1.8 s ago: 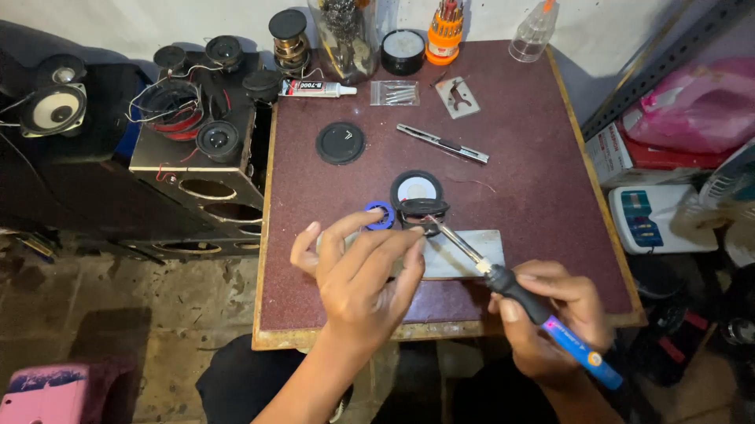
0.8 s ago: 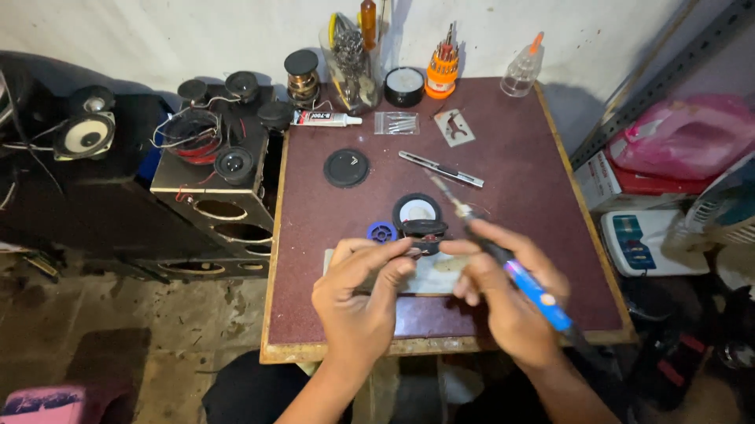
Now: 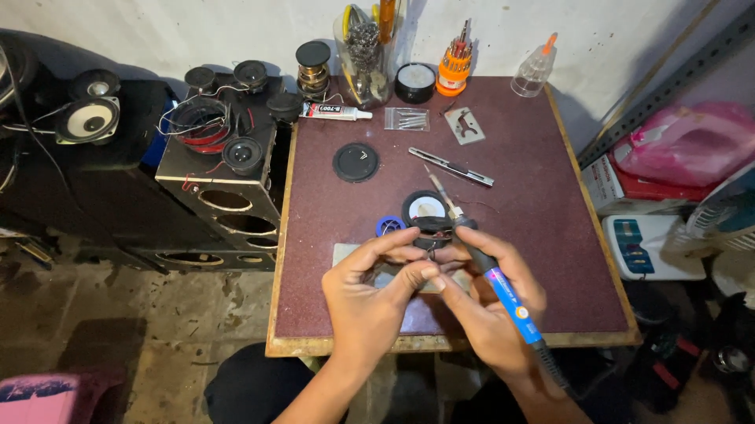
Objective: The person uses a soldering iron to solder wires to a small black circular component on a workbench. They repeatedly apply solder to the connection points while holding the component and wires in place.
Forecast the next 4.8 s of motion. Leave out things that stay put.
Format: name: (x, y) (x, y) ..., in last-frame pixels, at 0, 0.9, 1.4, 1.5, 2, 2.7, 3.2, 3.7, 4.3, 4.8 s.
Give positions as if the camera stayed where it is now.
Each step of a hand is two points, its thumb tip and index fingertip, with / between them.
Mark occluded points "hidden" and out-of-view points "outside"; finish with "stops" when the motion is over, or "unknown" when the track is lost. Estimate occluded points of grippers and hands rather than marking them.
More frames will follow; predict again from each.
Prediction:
blue-handled soldering iron: (490, 269) (543, 271) (547, 268) (547, 268) (542, 246) (598, 214) (589, 215) (560, 169) (567, 173) (569, 176)
short black wire: (431, 256) (470, 253) (474, 250) (475, 250) (475, 238) (475, 223) stops
left hand: (433, 262)/(416, 232) (422, 256)/(430, 240) (416, 252)/(433, 232) (419, 253)/(425, 222) (377, 235)/(390, 224) (366, 231)/(376, 234) (383, 221)/(400, 206) (354, 171)/(359, 162) (347, 174)/(351, 171) (362, 176)/(372, 174)
right hand: (436, 277)/(461, 231) (494, 257)/(515, 233) (494, 259)/(523, 231) (496, 259)/(525, 232) (503, 231)/(512, 204) (613, 210)/(579, 189) (598, 213)/(567, 190) (567, 158)/(541, 151) (562, 164)/(545, 154) (565, 164)/(548, 156)

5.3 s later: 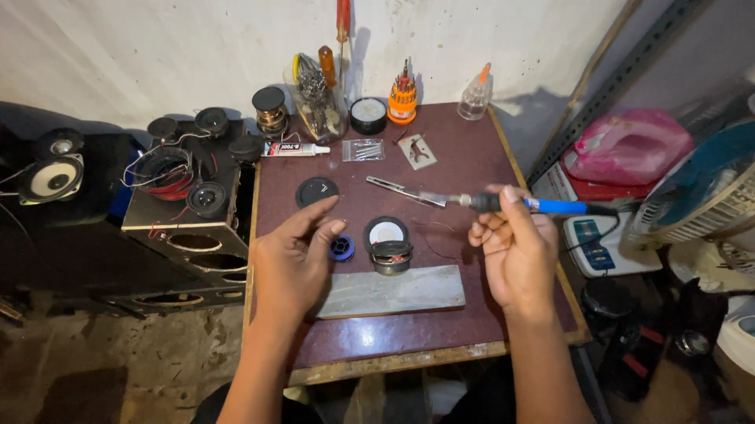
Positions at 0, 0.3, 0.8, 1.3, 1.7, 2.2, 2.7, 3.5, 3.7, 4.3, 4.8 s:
blue-handled soldering iron: (510, 204) (484, 228) (454, 241) (452, 241) (456, 245) (460, 242) (481, 223) (508, 220) (507, 224) (503, 223) (501, 223)
thin silver solder wire: hidden hidden (395, 243) (397, 242) (403, 245) (403, 244) (392, 230) (369, 246) stops
left hand: (337, 223)/(337, 200) (381, 237)/(373, 207) (390, 245)/(383, 213) (397, 247)/(388, 243) (399, 246)/(403, 250) (395, 243)/(398, 249) (372, 233)/(377, 232) (386, 258)/(387, 253) stops
right hand: (508, 193)/(490, 185) (444, 223)/(455, 192) (410, 242)/(421, 211) (415, 243)/(424, 213) (418, 239)/(427, 214) (421, 237)/(430, 210) (444, 224)/(453, 196) (503, 215)/(476, 216) (497, 217)/(476, 222) (491, 218)/(473, 222) (487, 218)/(470, 222)

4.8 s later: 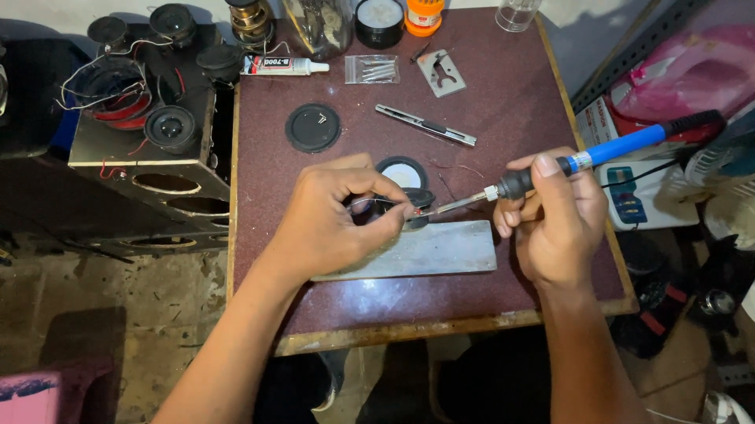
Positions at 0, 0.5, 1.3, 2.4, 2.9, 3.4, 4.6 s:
right hand: (540, 161)/(512, 166) (537, 160)/(511, 166) (537, 159)/(512, 165) (539, 158)/(513, 162) (539, 157)/(511, 162) (537, 157)/(510, 163) (560, 155)/(527, 172)

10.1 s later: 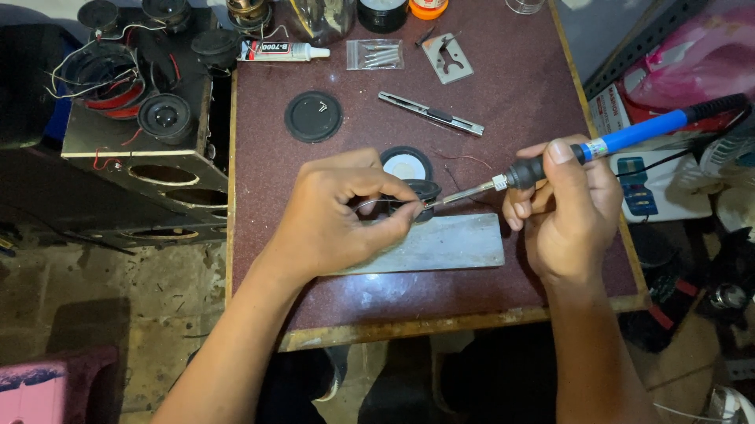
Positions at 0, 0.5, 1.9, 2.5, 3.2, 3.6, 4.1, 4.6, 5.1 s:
blue-handled soldering iron: (570, 155) (570, 156) (569, 155) (570, 154) (581, 153) (583, 154) (637, 153) (642, 160) (637, 165)
thin silver solder wire: (387, 200) (387, 200) (387, 201) (387, 201) (387, 201) (377, 187) (361, 176) (350, 173) hidden
left hand: (418, 207)/(415, 206) (419, 205)/(417, 208) (421, 207)/(417, 208) (419, 207)/(418, 208) (418, 206)/(418, 205) (409, 186)/(407, 185) (385, 172)/(387, 175) (373, 167)/(382, 175) (355, 172)/(351, 125)
right hand: (556, 147)/(527, 162) (555, 147)/(528, 162) (554, 145)/(526, 161) (553, 145)/(525, 161) (573, 145)/(536, 161) (574, 144)/(538, 160) (632, 139)/(585, 139) (622, 148)/(590, 140) (621, 155)/(601, 136)

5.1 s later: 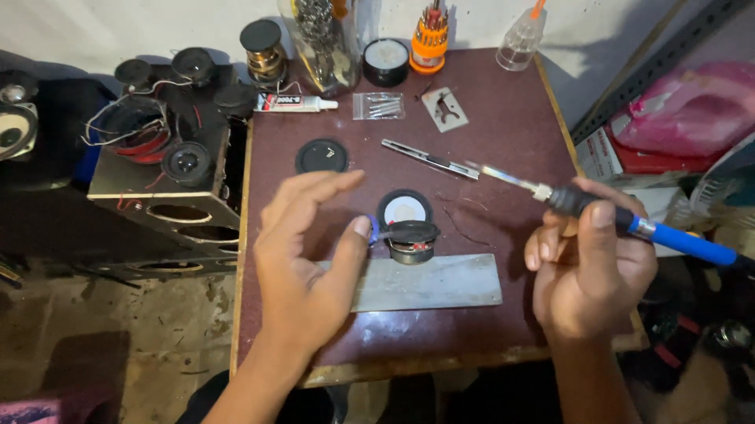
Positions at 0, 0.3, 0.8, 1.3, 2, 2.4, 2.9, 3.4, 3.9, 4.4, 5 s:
blue-handled soldering iron: (616, 217) (614, 215) (613, 214) (613, 212) (612, 211) (611, 209) (611, 209) (612, 222) (543, 259) (530, 261) (533, 256)
small black round speaker: (412, 241) (416, 238) (415, 238) (417, 238) (418, 241) (414, 243) (415, 242) (438, 281) (429, 256) (430, 250) (429, 248)
left hand: (360, 223)/(358, 182) (418, 253)/(428, 246) (424, 256)/(428, 255) (432, 261)/(428, 259) (415, 253)/(420, 239) (414, 285)/(415, 209) (422, 281)/(414, 190) (452, 328)/(399, 163) (452, 295)/(376, 154) (453, 288)/(383, 167) (452, 287)/(384, 168)
right hand: (600, 208)/(583, 189) (598, 203)/(578, 185) (595, 201)/(577, 184) (596, 201)/(576, 183) (593, 199)/(576, 183) (595, 199)/(574, 180) (593, 198)/(576, 181) (587, 211)/(582, 177) (482, 272)/(513, 205) (461, 272)/(492, 208) (464, 269)/(500, 201)

